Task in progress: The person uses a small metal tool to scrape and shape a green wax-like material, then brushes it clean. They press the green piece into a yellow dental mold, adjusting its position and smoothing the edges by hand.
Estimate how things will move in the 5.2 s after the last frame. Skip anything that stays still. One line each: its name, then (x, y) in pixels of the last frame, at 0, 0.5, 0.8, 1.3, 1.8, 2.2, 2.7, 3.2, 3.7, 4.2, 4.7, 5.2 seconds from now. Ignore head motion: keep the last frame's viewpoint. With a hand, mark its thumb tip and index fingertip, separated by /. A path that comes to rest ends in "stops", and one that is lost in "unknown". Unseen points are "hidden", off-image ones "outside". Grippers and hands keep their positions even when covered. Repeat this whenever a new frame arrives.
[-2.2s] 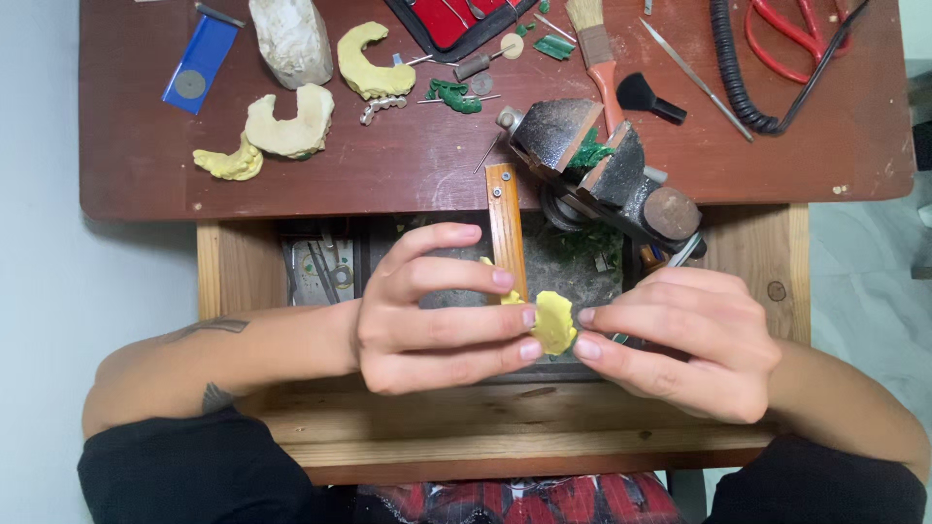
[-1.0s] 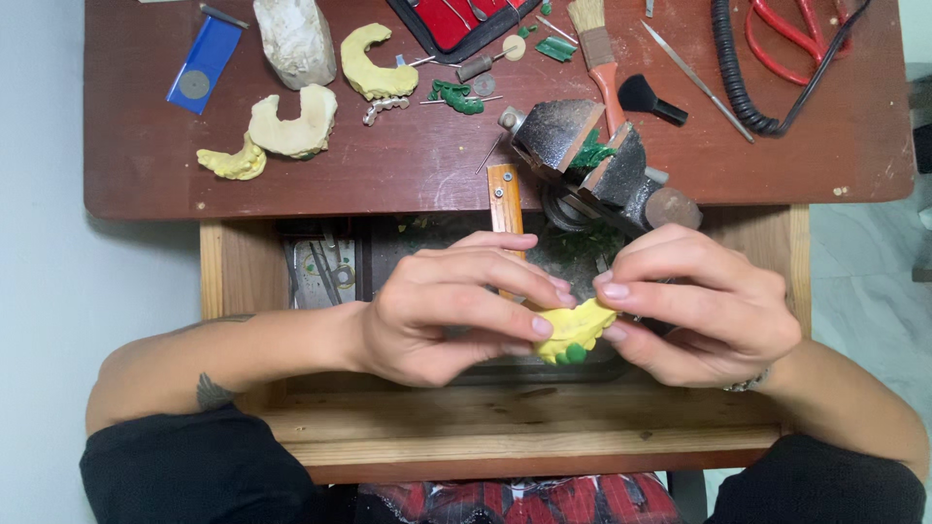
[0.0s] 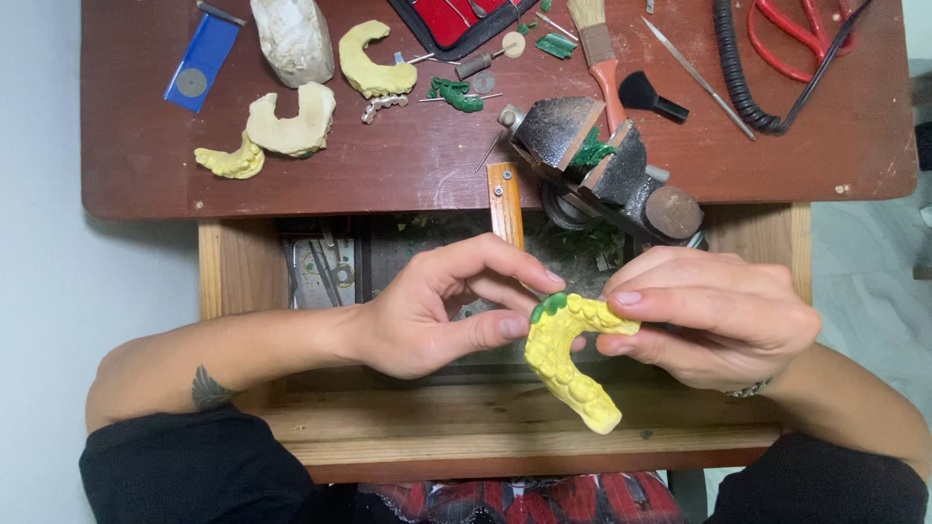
yellow dental mold: (558, 346) (561, 349) (554, 343) (550, 342) (556, 344) (593, 341) (601, 335) (585, 346) (573, 346) (558, 347) stops
small green wax piece: (549, 306) (554, 308) (550, 305) (546, 301) (543, 302) (547, 298) (539, 300) (541, 311) (539, 319) (545, 307) (540, 320) (536, 329)
left hand: (517, 328)/(548, 283) (521, 331)/(551, 289) (525, 312)/(551, 292) (539, 319)/(554, 293) (537, 316)/(544, 297) (530, 315)/(548, 284) (526, 310)/(541, 293) (533, 330)/(536, 304) (530, 339)/(539, 308) (533, 314)/(538, 300) (532, 319)/(536, 302) (528, 322)/(525, 308)
right hand: (600, 340)/(624, 297) (606, 346)/(625, 302) (590, 342)/(606, 313) (570, 335)/(572, 293) (575, 337)/(578, 297) (616, 319)/(622, 277) (626, 314)/(627, 270) (608, 334)/(614, 290) (595, 338)/(601, 300) (578, 341)/(593, 299) (581, 348)/(593, 299) (582, 335)/(586, 287)

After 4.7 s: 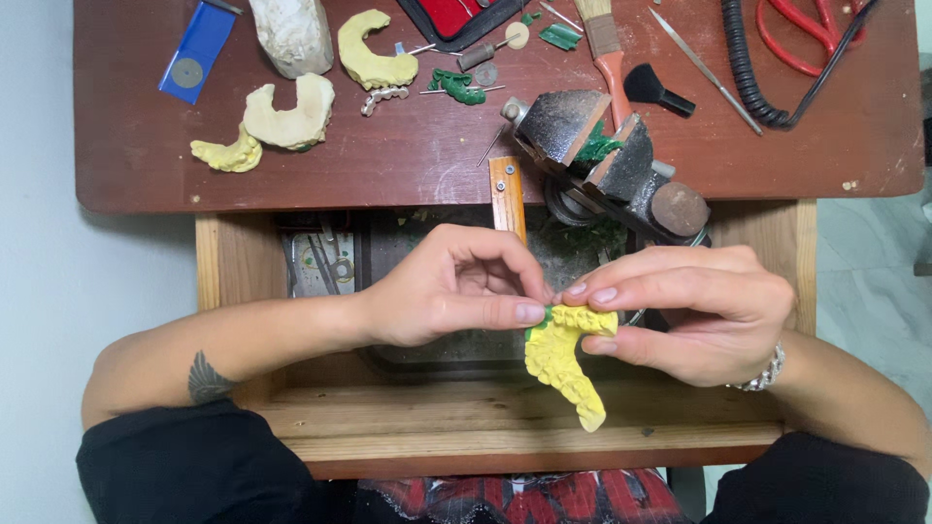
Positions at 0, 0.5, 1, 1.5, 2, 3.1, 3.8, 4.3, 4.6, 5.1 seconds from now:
small green wax piece: (543, 319) (539, 327) (543, 328) (543, 338) (534, 315) (535, 323) (534, 324) (536, 326) (537, 328) (551, 305)
left hand: (536, 318)/(539, 300) (531, 320)/(529, 306) (534, 318)/(531, 316) (535, 327)/(527, 319) (532, 320)/(528, 307) (529, 324)/(533, 310) (530, 329)/(528, 313) (539, 324)/(546, 310) (540, 318)/(542, 305) (536, 312)/(540, 296)
right hand: (586, 347)/(598, 298) (586, 334)/(591, 286) (590, 328)/(591, 275) (593, 325)/(584, 276) (579, 341)/(583, 290) (578, 346)/(587, 297) (573, 341)/(583, 291) (584, 335)/(588, 288) (584, 328)/(592, 283) (589, 326)/(598, 283)

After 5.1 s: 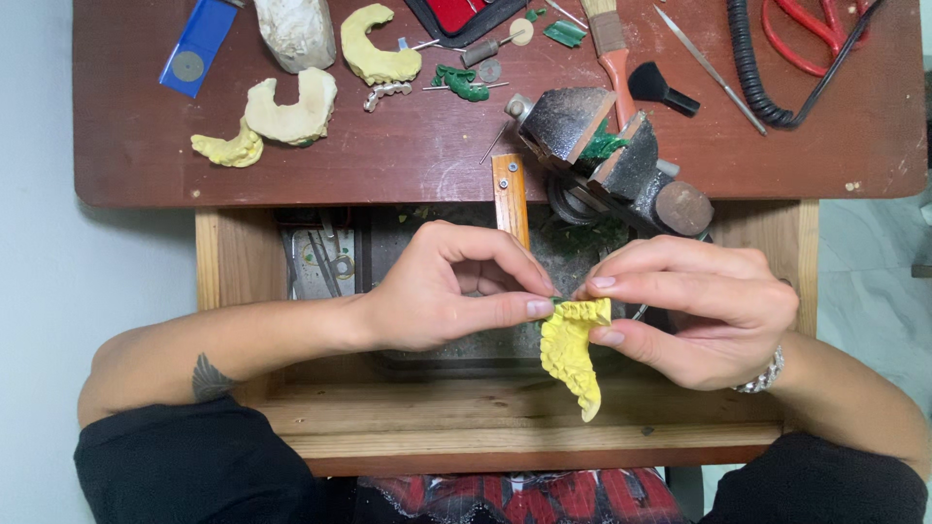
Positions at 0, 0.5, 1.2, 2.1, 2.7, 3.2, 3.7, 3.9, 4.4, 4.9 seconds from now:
yellow dental mold: (568, 349) (568, 351) (565, 359) (579, 356) (578, 354) (572, 352) (571, 339) (573, 340) (570, 337) (564, 284)
small green wax piece: (555, 304) (552, 313) (551, 318) (551, 331) (550, 327) (553, 319) (555, 307) (554, 311) (556, 305) (555, 273)
left hand: (539, 311)/(544, 295) (542, 318)/(547, 302) (540, 331)/(549, 306) (535, 345)/(536, 321) (535, 336)/(545, 305) (530, 335)/(549, 300) (528, 329)/(550, 288) (527, 336)/(549, 292) (531, 320)/(548, 286) (529, 303)/(539, 265)
right hand: (593, 326)/(602, 283) (595, 335)/(604, 291) (598, 346)/(602, 302) (597, 337)/(602, 293) (599, 334)/(610, 281) (603, 342)/(628, 305) (602, 334)/(631, 305) (606, 329)/(634, 295) (606, 331)/(639, 296) (582, 315)/(625, 295)

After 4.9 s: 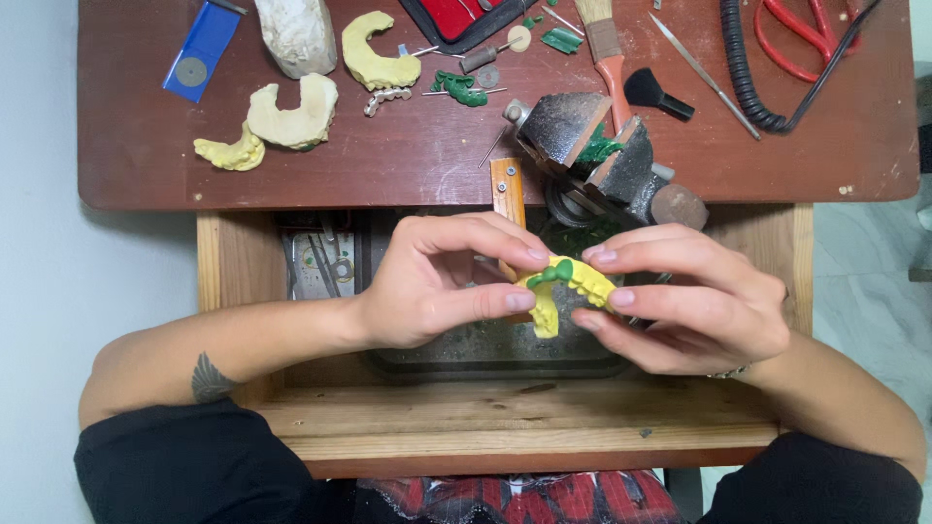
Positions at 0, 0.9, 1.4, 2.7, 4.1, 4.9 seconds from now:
yellow dental mold: (561, 285) (561, 295) (556, 300) (564, 303) (565, 296) (565, 305)
small green wax piece: (552, 274) (571, 309) (576, 313) (582, 316) (587, 307) (587, 315)
left hand: (526, 303)/(536, 266) (538, 318)/(546, 288) (545, 340)/(548, 294) (541, 327)/(559, 298) (543, 333)/(551, 294) (540, 337)/(554, 303)
right hand: (579, 316)/(620, 295) (574, 309)/(586, 282) (574, 320)/(584, 283) (582, 323)/(595, 286) stops

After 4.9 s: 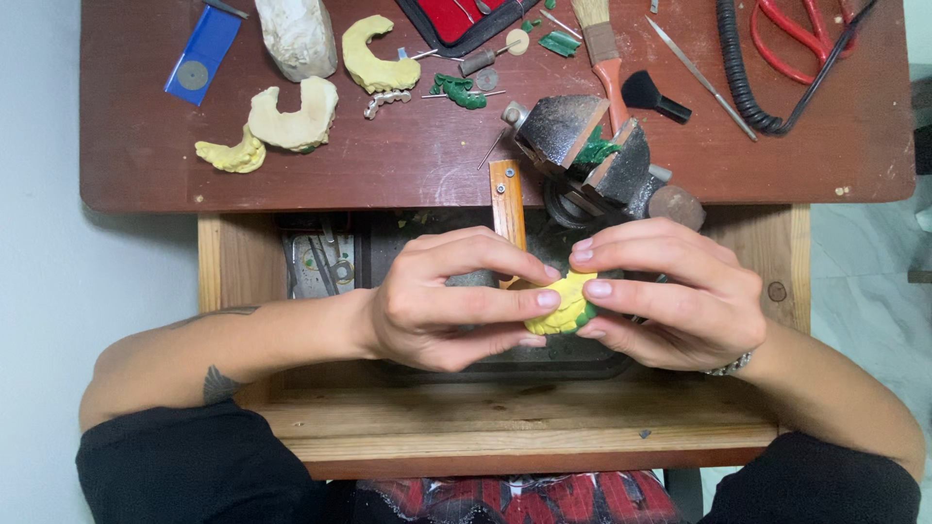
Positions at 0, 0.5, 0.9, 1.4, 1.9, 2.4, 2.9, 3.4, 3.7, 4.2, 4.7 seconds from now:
yellow dental mold: (564, 304) (564, 305) (550, 295) (556, 314) (561, 312) (562, 322) (555, 328) (544, 339) (544, 344) (544, 351) (534, 357)
small green wax piece: (585, 314) (586, 313) (578, 282) (581, 283) (567, 293) (565, 304) (571, 313) (569, 317) (569, 319) (574, 314) (585, 314)
left hand: (538, 336)/(553, 303) (537, 337)/(551, 303) (529, 302)/(541, 271) (529, 324)/(541, 273) (527, 309)/(536, 268) (525, 321)/(534, 275) (524, 320)/(546, 277) (528, 340)/(543, 279) (527, 343)/(543, 294) (529, 343)/(548, 306) (519, 347)/(538, 317)
right hand: (581, 323)/(593, 286) (582, 324)/(593, 286) (594, 305)/(609, 262) (598, 295)/(603, 275) (593, 297)/(579, 290) (588, 309)/(580, 300) (586, 323)/(585, 300) (582, 331)/(585, 305) (581, 333)/(584, 307) (576, 329)/(580, 302) (599, 316)/(592, 293)

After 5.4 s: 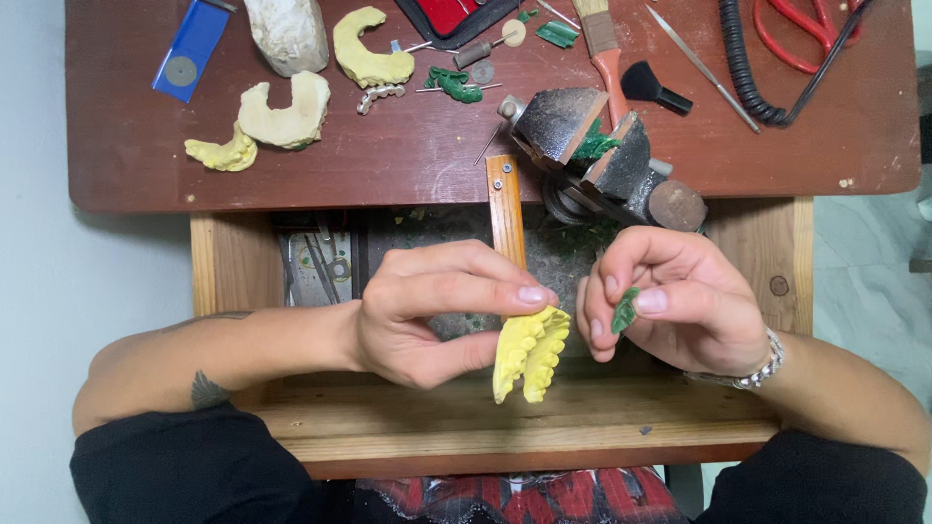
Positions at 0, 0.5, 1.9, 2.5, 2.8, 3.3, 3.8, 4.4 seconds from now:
yellow dental mold: (530, 346) (521, 270) (546, 337) (544, 317) (544, 313) (545, 317) (543, 323) (545, 311)
small green wax piece: (625, 310) (636, 322) (573, 310) (584, 293) (581, 286) (572, 293) (571, 300) (561, 290)
left hand: (522, 345)/(530, 299) (502, 273)/(515, 225) (531, 333)/(543, 302) (529, 327)/(532, 277) (531, 320)/(531, 276) (529, 332)/(527, 282) (526, 340)/(529, 286) (523, 331)/(518, 269)
right hand: (642, 305)/(619, 296) (659, 317)/(638, 307) (582, 319)/(592, 296) (592, 308)/(599, 281) (594, 305)/(600, 278) (585, 311)/(591, 291) (590, 317)/(586, 297) (586, 309)/(573, 286)

